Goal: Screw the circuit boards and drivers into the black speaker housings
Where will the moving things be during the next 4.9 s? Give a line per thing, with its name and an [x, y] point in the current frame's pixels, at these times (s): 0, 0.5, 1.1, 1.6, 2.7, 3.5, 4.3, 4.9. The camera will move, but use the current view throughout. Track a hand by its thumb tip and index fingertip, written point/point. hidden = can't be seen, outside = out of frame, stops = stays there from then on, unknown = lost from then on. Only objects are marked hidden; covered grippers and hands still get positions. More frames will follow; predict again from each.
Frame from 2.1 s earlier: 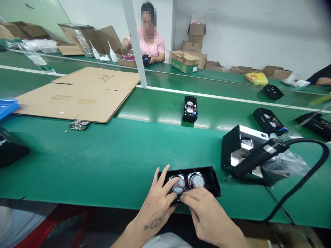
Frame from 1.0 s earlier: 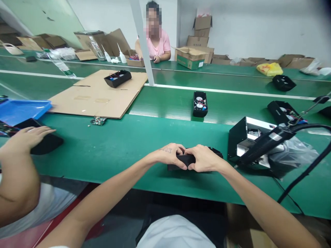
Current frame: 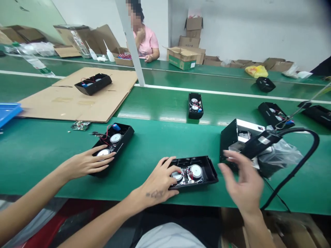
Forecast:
black speaker housing with two drivers: [190, 173] [189, 174] [196, 169] stops
black electric screwdriver: [257, 145] [258, 158] [288, 144] [317, 190] [267, 179] [312, 192] [315, 228] [276, 166]
left hand: [178, 193]/[176, 188] [179, 191]/[174, 190] [185, 183]/[182, 180] [185, 184]/[183, 181] [184, 184]/[184, 180] [187, 189]/[183, 180] [205, 211]/[202, 211] [258, 139]/[260, 132]
right hand: [221, 164]/[226, 150] [239, 157]/[242, 154] [253, 145]/[266, 140] [260, 181]/[272, 164] [224, 173]/[235, 161] [260, 185]/[264, 165] [309, 236]/[289, 189] [253, 164]/[257, 161]

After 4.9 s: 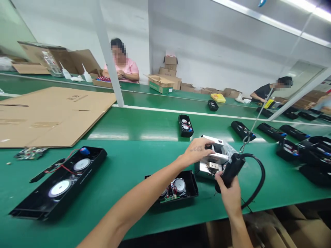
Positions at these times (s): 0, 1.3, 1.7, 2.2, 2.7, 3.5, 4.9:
black speaker housing with two drivers: [173, 187] [172, 191] [173, 190] [170, 180] [169, 180] [171, 191] [174, 190]
black electric screwdriver: [231, 172] [219, 162] [219, 162] [219, 162] [219, 162] [222, 160] [235, 189]
left hand: [215, 151]/[216, 145] [157, 208]/[161, 201] [160, 208]/[163, 202] [162, 194]/[158, 191] [163, 193]/[152, 188] [159, 207]/[157, 205] [165, 207]/[165, 202]
right hand: [216, 173]/[221, 170] [172, 199]/[165, 212] [173, 205]/[162, 205] [170, 192]/[165, 188] [164, 192]/[163, 187] [212, 167]/[218, 162] [208, 185]/[215, 177]

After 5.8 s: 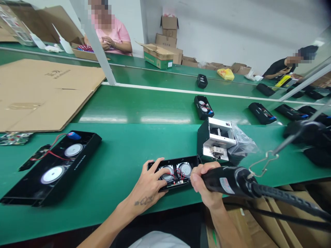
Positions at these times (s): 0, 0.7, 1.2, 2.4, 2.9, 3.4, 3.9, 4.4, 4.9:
black speaker housing with two drivers: [175, 173] [179, 175] [175, 176] [166, 178] [165, 132] [165, 100] [158, 100] stops
black speaker housing with two drivers: [58, 167] [58, 167] [58, 167] [58, 167] [58, 167] [58, 167] [59, 170] [71, 169] [155, 179]
black electric screwdriver: [227, 180] [249, 139] [254, 179] hidden [230, 160] [226, 145] stops
narrow circuit board with red wires: [35, 157] [35, 157] [35, 157] [35, 157] [35, 157] [35, 157] [71, 169] [104, 180] [135, 190]
left hand: [168, 189]/[166, 187] [165, 186]/[165, 185] [168, 190]/[166, 187] [169, 186]/[172, 184] [158, 142]/[156, 141] [167, 109]/[164, 105] [37, 168]/[31, 161] [44, 176]/[45, 159] [65, 181]/[72, 159]
right hand: [193, 175]/[202, 175] [225, 137]/[234, 143] [217, 176]/[223, 172] unknown

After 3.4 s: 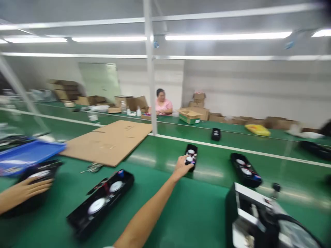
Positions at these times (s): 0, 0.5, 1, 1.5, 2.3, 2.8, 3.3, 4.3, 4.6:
black speaker housing with two drivers: [103, 201] [107, 201] [112, 203] outside outside outside outside outside [188, 242]
narrow circuit board with red wires: [97, 187] [109, 204] [124, 228] outside outside outside outside hidden hidden
left hand: [193, 163]/[190, 158] [101, 193]/[101, 186] [99, 202]/[106, 187] [108, 213]/[118, 193] outside/[163, 243] outside outside outside outside/[170, 246]

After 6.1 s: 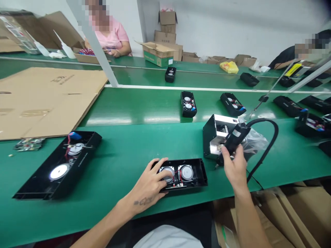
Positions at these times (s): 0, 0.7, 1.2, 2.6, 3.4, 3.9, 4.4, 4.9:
black electric screwdriver: [234, 141] [271, 136] [279, 171] [271, 176] [265, 172] [210, 174] [216, 178] [212, 173]
left hand: [168, 191]/[166, 189] [173, 186]/[169, 185] [173, 188]/[171, 185] [174, 188]/[170, 185] [174, 189]/[172, 185] [176, 186]/[179, 179] [177, 186]/[178, 181] [176, 188]/[176, 183]
right hand: [223, 148]/[231, 143] [238, 134]/[247, 131] [234, 168]/[248, 151] [254, 173]/[254, 146] [224, 170]/[232, 155] [175, 176]/[183, 158] [178, 177]/[187, 158] [180, 175]/[188, 159]

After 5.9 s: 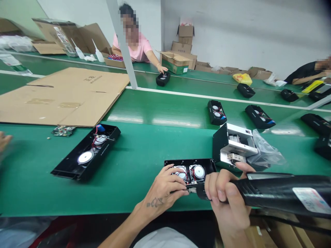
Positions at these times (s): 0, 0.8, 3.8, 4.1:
black speaker housing with two drivers: [190, 174] [190, 174] [181, 108] [181, 108]
black speaker housing with two drivers: [89, 152] [89, 152] [98, 154] [160, 161]
black electric screwdriver: [278, 194] [264, 196] hidden [242, 155]
left hand: [188, 191]/[188, 193] [183, 196]/[183, 182] [96, 150]/[93, 160] [150, 156]/[152, 158]
right hand: [231, 184]/[240, 167] [212, 183]/[223, 167] unknown

